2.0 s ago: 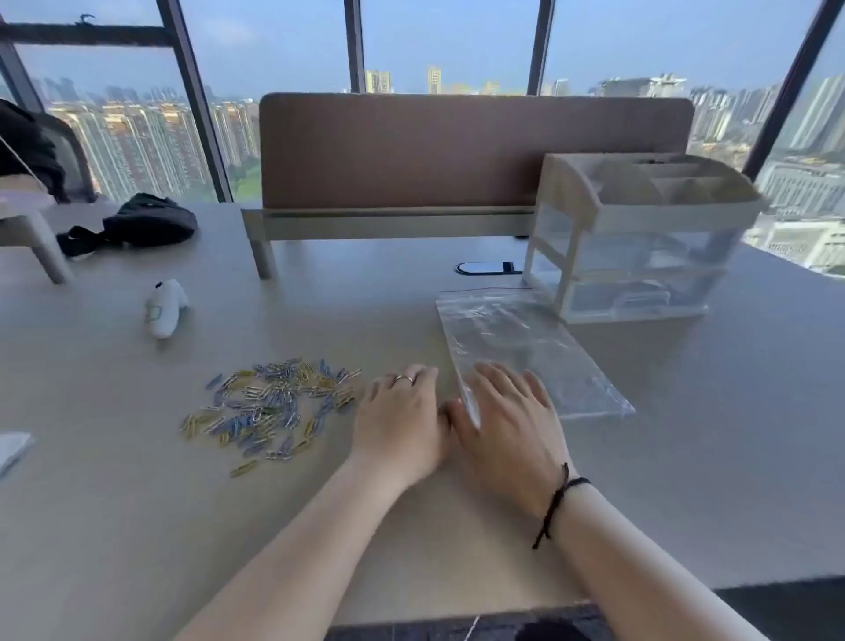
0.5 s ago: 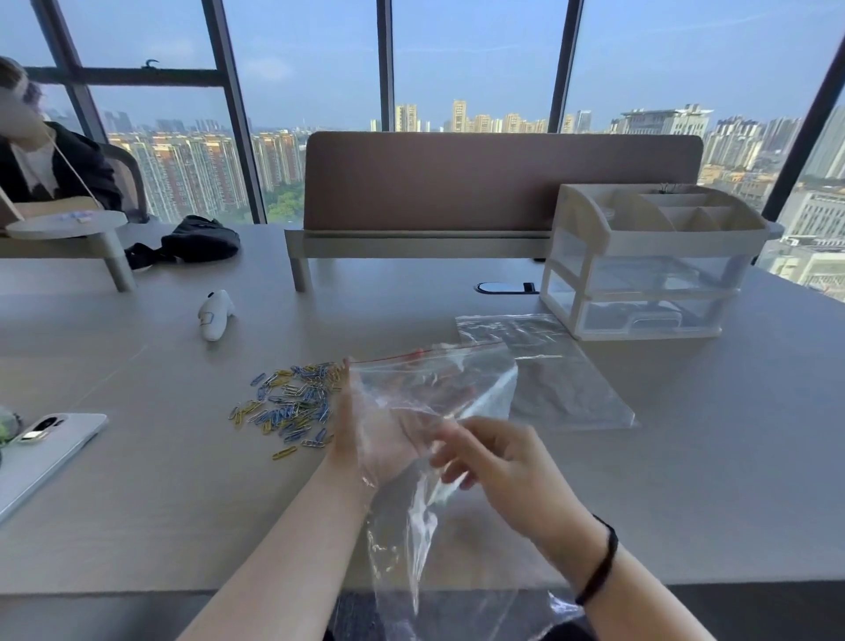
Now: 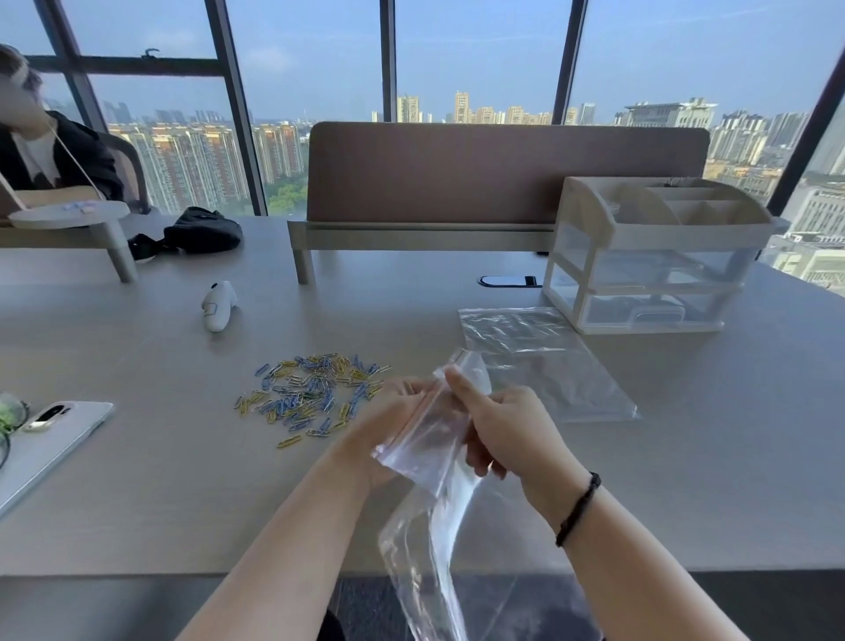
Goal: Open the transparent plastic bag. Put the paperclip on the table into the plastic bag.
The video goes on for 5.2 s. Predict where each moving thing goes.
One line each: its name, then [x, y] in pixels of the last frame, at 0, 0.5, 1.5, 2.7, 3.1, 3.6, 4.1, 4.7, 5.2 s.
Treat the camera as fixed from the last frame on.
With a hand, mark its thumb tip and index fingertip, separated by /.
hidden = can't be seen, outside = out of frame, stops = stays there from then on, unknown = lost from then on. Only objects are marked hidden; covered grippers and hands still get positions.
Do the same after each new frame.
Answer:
transparent zip plastic bag: [436, 496] outside outside outside outside outside outside outside outside
bunch of colored paperclips: hidden hidden hidden hidden hidden hidden [314, 424] [272, 514] [256, 523]
left hand: [477, 404]/[472, 418] [340, 568]/[376, 565] outside outside outside outside outside outside outside
right hand: [449, 364]/[469, 445] [351, 522]/[410, 500] outside [300, 638]/[277, 585] outside/[261, 639] [266, 640]/[260, 605] [280, 454]/[292, 412] [259, 524]/[238, 514] [227, 425]/[188, 498]

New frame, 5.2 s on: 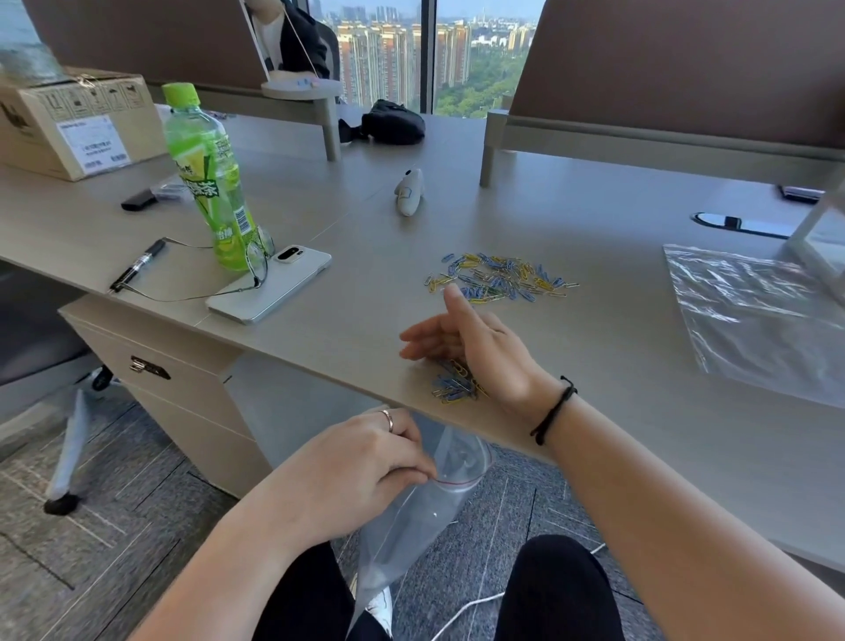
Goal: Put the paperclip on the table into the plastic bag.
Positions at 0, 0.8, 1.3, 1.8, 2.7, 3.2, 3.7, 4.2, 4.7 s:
bunch of colored paperclips: [456, 381] [455, 409] [433, 523] hidden hidden hidden hidden hidden hidden
bunch of colored paperclips: hidden hidden hidden [519, 280] [492, 339] [458, 364] [458, 362] [445, 375] [434, 405]
left hand: [429, 475]/[444, 476] [437, 474]/[453, 472] [442, 468]/[457, 465] [435, 464]/[449, 463] [434, 467]/[446, 462] [427, 457]/[432, 459] [434, 458]/[442, 465] [428, 457]/[440, 457] [435, 454]/[444, 454]
right hand: [447, 287]/[404, 341] [446, 294]/[390, 356] [443, 307]/[390, 356] [516, 273]/[516, 277] [475, 340]/[464, 332] [475, 338]/[473, 325] [467, 279]/[427, 315] [439, 277]/[391, 331] [432, 290]/[380, 346]

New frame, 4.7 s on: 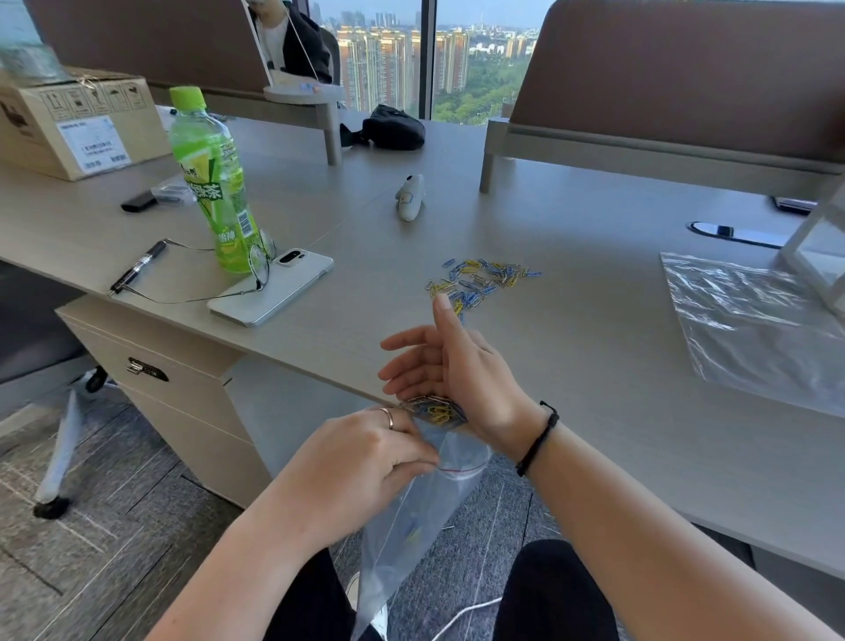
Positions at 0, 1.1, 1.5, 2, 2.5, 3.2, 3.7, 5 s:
transparent zip plastic bag: [412, 522] [413, 510] [410, 507] [402, 511] [392, 514] [400, 518] stops
bunch of colored paperclips: hidden [454, 310] [434, 336] [432, 345] [425, 362] [445, 386] [436, 391] hidden
left hand: [438, 458]/[446, 458] [435, 452]/[443, 454] [430, 451]/[438, 451] [429, 448]/[438, 450] [418, 451]/[428, 452] [425, 455]/[435, 456] [426, 452]/[436, 454] [431, 448]/[439, 451]
right hand: [436, 296]/[383, 350] [450, 281]/[445, 285] [416, 320]/[413, 318] [445, 278]/[420, 302] [398, 370]/[386, 368] [459, 300]/[436, 322] [431, 291]/[384, 355] [434, 322]/[379, 369]

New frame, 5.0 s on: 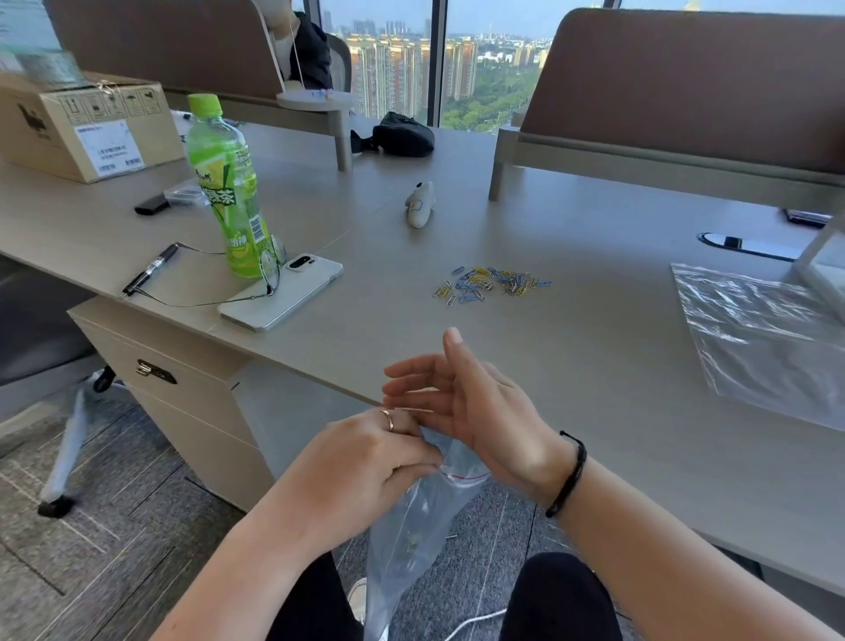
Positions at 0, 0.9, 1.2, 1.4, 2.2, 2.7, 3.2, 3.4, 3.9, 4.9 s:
transparent zip plastic bag: [415, 529] [410, 497] [414, 498] [413, 507] [418, 523] [408, 526] [417, 525] [417, 528] [410, 529] [418, 539]
bunch of colored paperclips: [522, 282] [490, 277] [478, 294] [472, 313] [445, 393] [441, 398] [446, 416] [446, 415] [449, 424] [450, 436]
left hand: [441, 459]/[449, 461] [428, 441]/[437, 444] [429, 439]/[438, 442] [431, 442]/[440, 443] [440, 470]/[443, 470] [426, 469]/[433, 469] [442, 470]/[443, 469] [438, 467]/[443, 467] [434, 465]/[440, 465] [448, 467]/[451, 467]
right hand: [447, 331]/[389, 377] [494, 273]/[497, 268] [484, 297]/[473, 283] [474, 312]/[461, 303] [447, 315]/[413, 349] [435, 294]/[384, 340] [438, 303]/[382, 354] [447, 294]/[389, 342] [424, 313]/[370, 352] [449, 314]/[396, 353]

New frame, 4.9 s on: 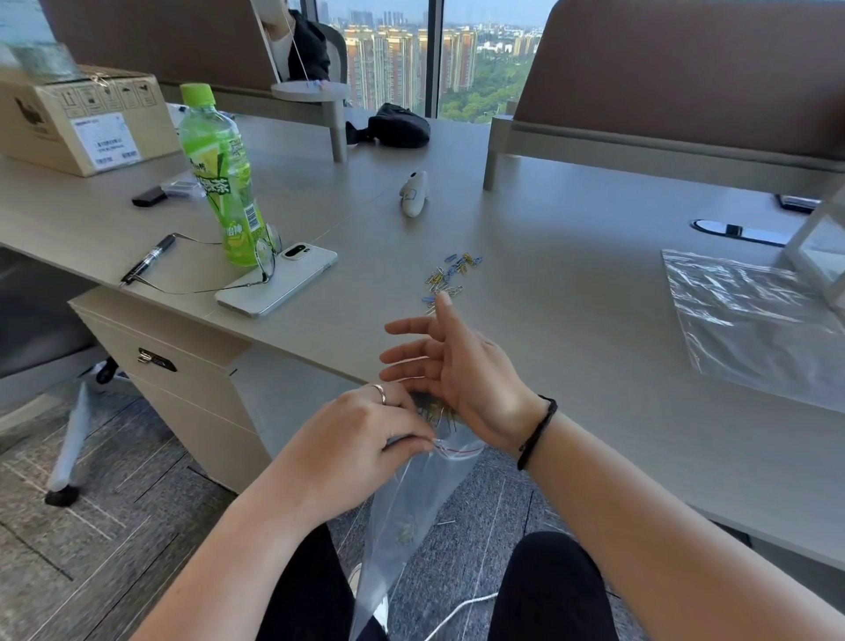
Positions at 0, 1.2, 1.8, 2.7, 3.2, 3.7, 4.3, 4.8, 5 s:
transparent zip plastic bag: [407, 509] [411, 506] [415, 498] [428, 511] [407, 498] [411, 483] [400, 491] [404, 504] [417, 501]
bunch of colored paperclips: [448, 278] [448, 278] [448, 278] [448, 278] [448, 278] [443, 288] [427, 306] [425, 367] [437, 379]
left hand: [436, 441]/[439, 442] [434, 440]/[432, 437] [417, 436]/[426, 435] [428, 465]/[429, 476] [427, 455]/[444, 460] [417, 449]/[440, 457] [417, 447]/[437, 447] [429, 452]/[447, 453] [427, 449]/[461, 453]
right hand: [437, 295]/[386, 334] [411, 374]/[406, 394] [449, 459]/[453, 464] [461, 477]/[462, 471] [463, 297]/[466, 321] [445, 228]/[450, 254] [417, 278]/[402, 296] [417, 355]/[401, 361] [419, 352]/[409, 373]

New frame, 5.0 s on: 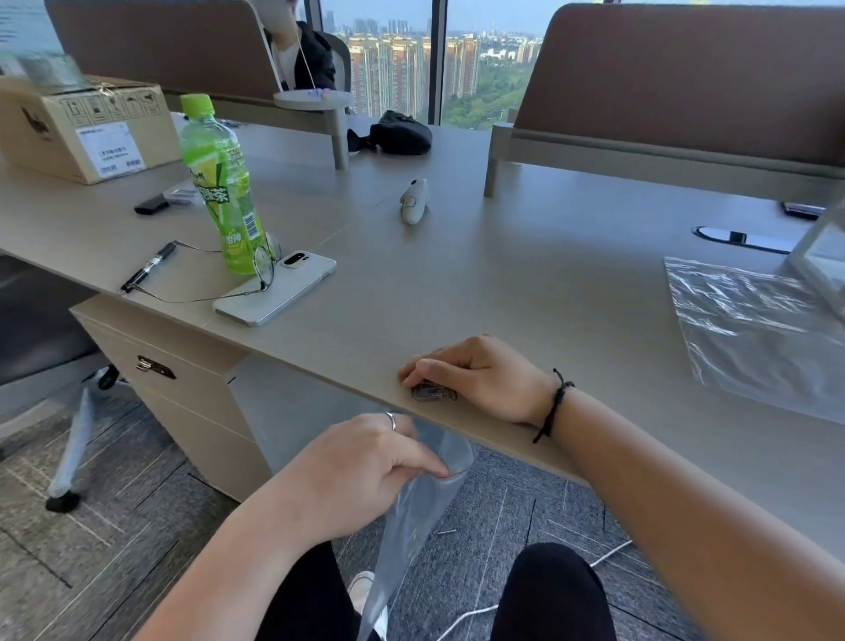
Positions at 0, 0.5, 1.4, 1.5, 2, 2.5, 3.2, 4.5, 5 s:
transparent zip plastic bag: [412, 515] [425, 525] [438, 521] [440, 521] [441, 521] [443, 519] [441, 520] [435, 524] [406, 537]
bunch of colored paperclips: [434, 390] [452, 393] [450, 396] [454, 394] [453, 416] [468, 407] [469, 409] hidden hidden
left hand: [423, 461]/[457, 466] [416, 463]/[459, 473] [436, 456]/[482, 467] [437, 455]/[483, 466] [438, 453]/[482, 459] [439, 453]/[483, 459] [438, 452]/[483, 457] [440, 451]/[478, 456] [425, 438]/[458, 454]
right hand: [416, 362]/[406, 384] [436, 337]/[420, 385] [460, 396]/[441, 374] [469, 373]/[449, 360] [453, 396]/[425, 360] [452, 419]/[425, 351] [467, 316]/[430, 327] [446, 338]/[414, 375] [423, 394]/[421, 465]

